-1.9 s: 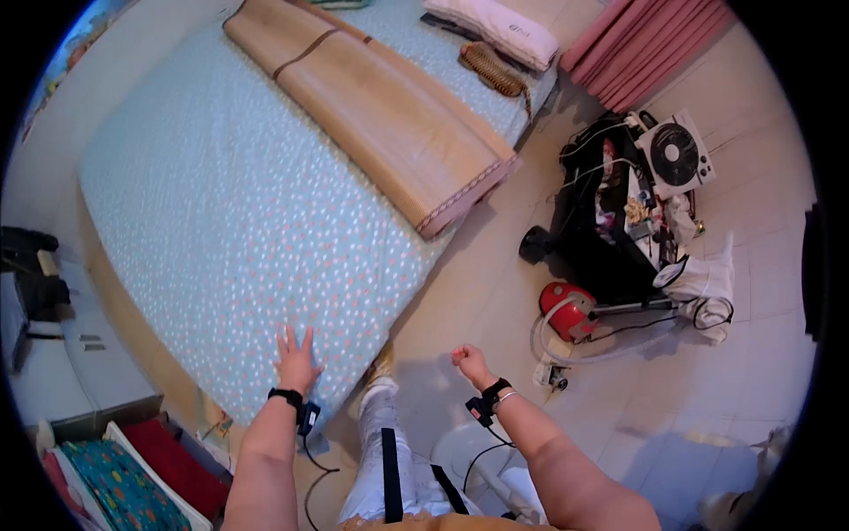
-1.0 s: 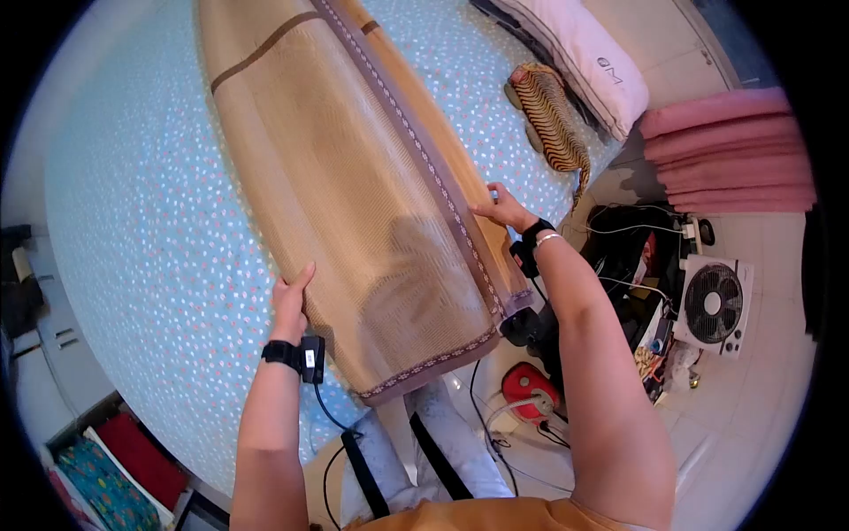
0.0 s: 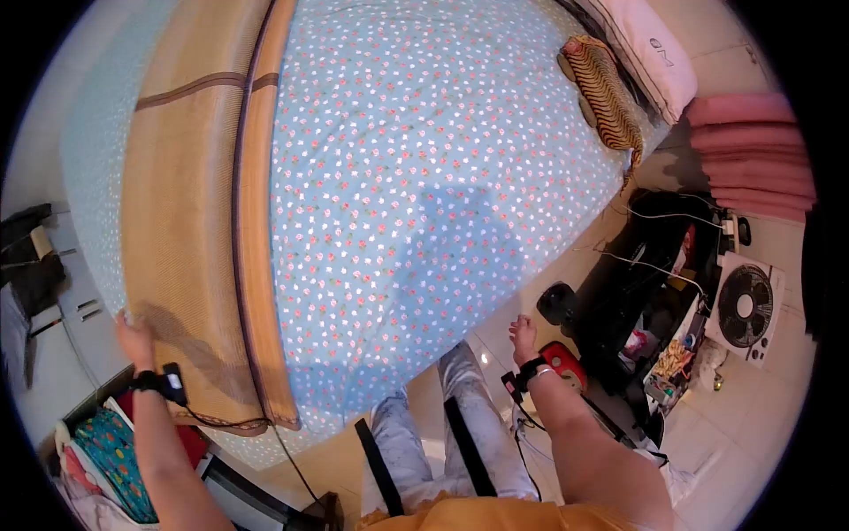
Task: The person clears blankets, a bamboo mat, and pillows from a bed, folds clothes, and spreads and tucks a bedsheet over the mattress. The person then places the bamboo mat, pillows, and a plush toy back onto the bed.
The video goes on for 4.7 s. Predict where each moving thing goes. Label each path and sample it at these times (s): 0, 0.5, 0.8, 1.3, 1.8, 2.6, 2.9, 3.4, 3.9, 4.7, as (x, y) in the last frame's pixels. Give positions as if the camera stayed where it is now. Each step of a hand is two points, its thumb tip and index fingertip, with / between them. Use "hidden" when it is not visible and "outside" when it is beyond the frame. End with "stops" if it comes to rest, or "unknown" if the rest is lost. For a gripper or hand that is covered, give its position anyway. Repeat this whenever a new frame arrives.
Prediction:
folded bamboo mat: (199, 226) (192, 190) stops
blue floral bedsheet: (405, 186) (409, 202) (413, 230) (402, 233) (405, 109) stops
left hand: (158, 315)/(145, 304) (453, 367)/(451, 361) (432, 341)/(429, 337) (462, 361)/(458, 352) (394, 354)/(371, 302) (347, 463)/(359, 447) (318, 443)/(312, 427) (275, 448)/(271, 437) (270, 428)/(267, 421) (346, 40)/(315, 20)
right hand: (517, 314)/(512, 314) (505, 278)/(488, 275) (513, 275)/(495, 272) (522, 288)/(521, 295) (471, 261)/(479, 217) (422, 346)/(386, 346) (446, 382)/(397, 366) (514, 350)/(511, 336) (590, 273)/(584, 268) (497, 22)/(523, 18)

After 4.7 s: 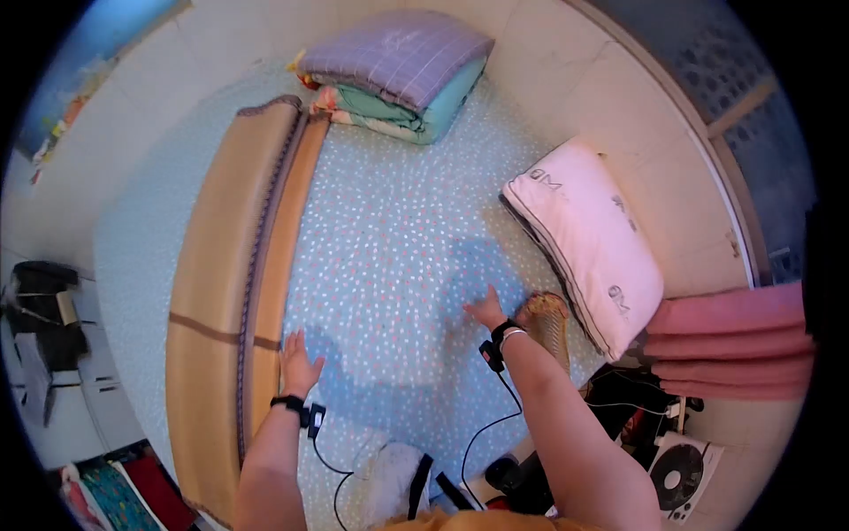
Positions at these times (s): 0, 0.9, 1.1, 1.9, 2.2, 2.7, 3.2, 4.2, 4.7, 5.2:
purple checked pillow and teal bedding stack: (398, 69) (398, 69) (398, 69) (398, 69) (398, 69) (413, 43) (406, 48) (383, 20) (196, 47) (169, 133)
left hand: (325, 345)/(300, 316) (355, 196)/(306, 179) (356, 197)/(306, 182) (378, 44)/(382, 24) (378, 46)/(379, 29) (378, 38)/(383, 22) (354, 32)/(347, 18) (310, 2)/(318, 10) (91, 121)/(99, 124) (170, 170)/(154, 155)
right hand: (459, 301)/(489, 280) (449, 141)/(479, 127) (455, 151)/(466, 137) (460, 144)/(474, 139) (462, 135)/(472, 134) (488, 118)/(495, 123) (450, 52)/(461, 65) (454, 34)/(453, 42) (240, 3)/(237, 12) (319, 84)/(323, 77)

